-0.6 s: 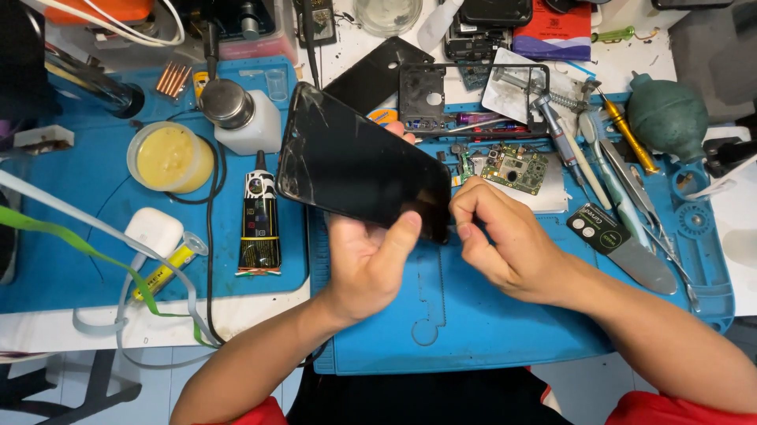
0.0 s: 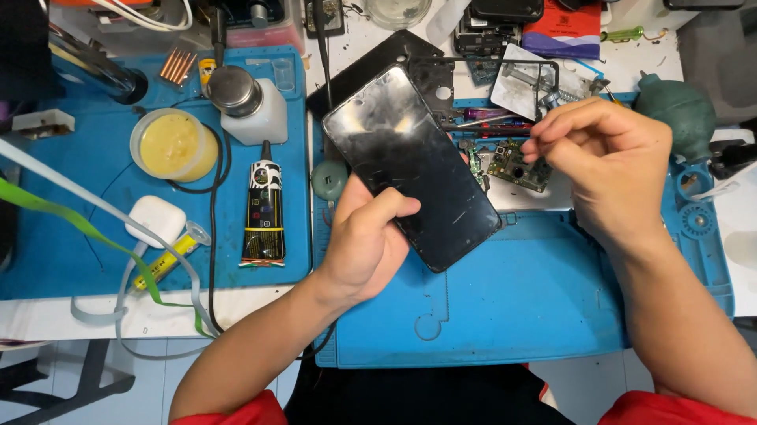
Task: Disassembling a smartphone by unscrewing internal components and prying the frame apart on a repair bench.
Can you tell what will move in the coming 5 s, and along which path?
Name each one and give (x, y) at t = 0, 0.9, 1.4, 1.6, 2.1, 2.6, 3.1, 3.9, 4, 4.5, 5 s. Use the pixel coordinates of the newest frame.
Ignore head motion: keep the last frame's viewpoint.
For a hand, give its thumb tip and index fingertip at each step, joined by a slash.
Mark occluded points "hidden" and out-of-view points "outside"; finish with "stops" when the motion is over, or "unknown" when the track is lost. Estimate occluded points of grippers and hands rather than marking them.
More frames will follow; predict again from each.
black smartphone with cracked screen: (412, 168) (421, 179) (428, 184) (429, 185) (423, 174) (423, 171) (424, 172) (412, 171) (421, 170) (421, 174) (410, 173)
thin metal pry tool: (686, 271) (686, 271) (686, 271) (686, 271) (686, 271) (686, 271) (686, 271) (686, 271) (701, 272) (677, 263) (713, 276)
left hand: (414, 203)/(412, 155) (412, 210)/(414, 146) (414, 206)/(425, 154) (419, 207)/(446, 151) (420, 202)/(437, 139) (420, 199)/(437, 138) (420, 201)/(438, 137) (407, 200)/(414, 133) (416, 199)/(427, 132) (418, 198)/(433, 137) (417, 193)/(416, 135)
right hand: (544, 141)/(547, 142) (586, 81)/(608, 78) (616, 77)/(596, 64) (604, 76)/(598, 71) (653, 74)/(662, 45) (645, 88)/(645, 90) (685, 89)/(666, 90) (689, 281)/(681, 253) (690, 277)/(680, 251) (686, 267)/(678, 246) (697, 291)/(705, 279)

